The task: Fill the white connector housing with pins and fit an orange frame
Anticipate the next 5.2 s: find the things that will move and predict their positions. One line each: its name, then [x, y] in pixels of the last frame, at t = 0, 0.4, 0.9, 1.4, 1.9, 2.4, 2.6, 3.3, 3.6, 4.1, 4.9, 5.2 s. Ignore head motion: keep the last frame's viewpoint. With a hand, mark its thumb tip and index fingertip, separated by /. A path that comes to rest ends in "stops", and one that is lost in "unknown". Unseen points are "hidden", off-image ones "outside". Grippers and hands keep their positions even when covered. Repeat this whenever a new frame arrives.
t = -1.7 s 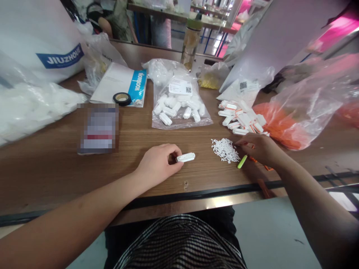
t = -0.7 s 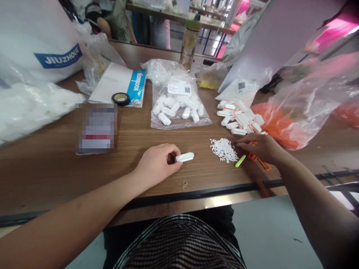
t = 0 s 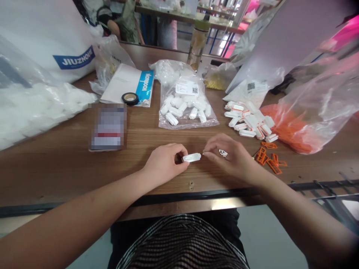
right hand: [208, 153]/[208, 155] [197, 154]/[196, 157] [196, 154]/[195, 158] [197, 155]/[193, 158] [194, 161]/[193, 164] [244, 146]/[242, 146] [243, 148]/[241, 148] [215, 154]/[215, 155] [196, 155]/[196, 158] [197, 156]/[196, 159] [197, 157]/[193, 160] [198, 161]/[194, 161]

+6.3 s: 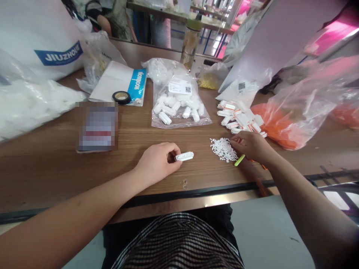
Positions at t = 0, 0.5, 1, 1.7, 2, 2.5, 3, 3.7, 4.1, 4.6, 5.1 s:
right hand: [232, 143]/[232, 143] [234, 144]/[235, 144] [208, 148]/[209, 149] [190, 154]/[187, 158] [191, 157]/[188, 159] [222, 140]/[221, 143] [230, 140]/[233, 143] [217, 140]/[219, 143] [190, 154]/[191, 156] [191, 152]/[190, 157] [192, 156]/[193, 161]

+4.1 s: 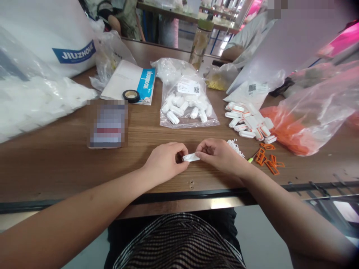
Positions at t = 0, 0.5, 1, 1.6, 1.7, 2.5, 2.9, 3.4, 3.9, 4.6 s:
right hand: [197, 154]/[199, 157] [199, 153]/[198, 157] [201, 157]/[201, 162] [237, 141]/[237, 142] [237, 141]/[237, 142] [199, 155]/[197, 157] [198, 155]/[196, 158] [197, 160]/[197, 163] [236, 143]/[237, 144] [244, 146]/[242, 145]

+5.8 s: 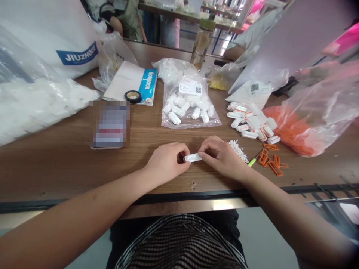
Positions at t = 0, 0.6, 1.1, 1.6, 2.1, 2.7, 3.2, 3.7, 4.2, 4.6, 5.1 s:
right hand: [201, 153]/[203, 156] [204, 158]/[200, 159] [231, 138]/[227, 139] [241, 142]/[242, 144] [245, 144]/[245, 145] [205, 154]/[205, 156] [201, 154]/[203, 158] [202, 157]/[201, 162] [230, 152]/[224, 150] [250, 153]/[248, 156] [247, 156]/[247, 159]

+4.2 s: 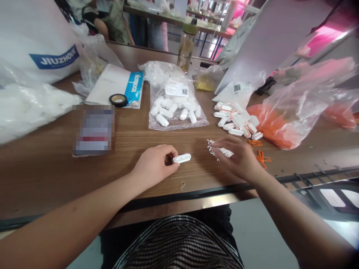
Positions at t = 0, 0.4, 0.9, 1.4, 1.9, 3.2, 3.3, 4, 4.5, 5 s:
right hand: [215, 150]/[210, 148] [235, 150]/[234, 152] [233, 152]/[233, 155] [241, 147]/[240, 150] [238, 147]/[240, 150] [243, 148]/[237, 148] [243, 147]/[236, 146] [241, 146]/[237, 145] [236, 144]/[238, 146] [203, 151]/[203, 153]

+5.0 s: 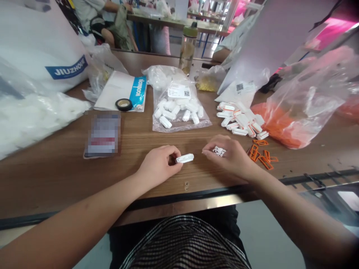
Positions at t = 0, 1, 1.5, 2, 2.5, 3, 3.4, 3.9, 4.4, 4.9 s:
right hand: [207, 151]/[206, 154] [193, 159]/[191, 160] [216, 145]/[211, 143] [231, 141]/[231, 144] [234, 142]/[232, 142] [231, 141]/[232, 144] [230, 140]/[231, 142] [194, 155]/[195, 158] [192, 156]/[192, 159] [192, 161]/[190, 162]

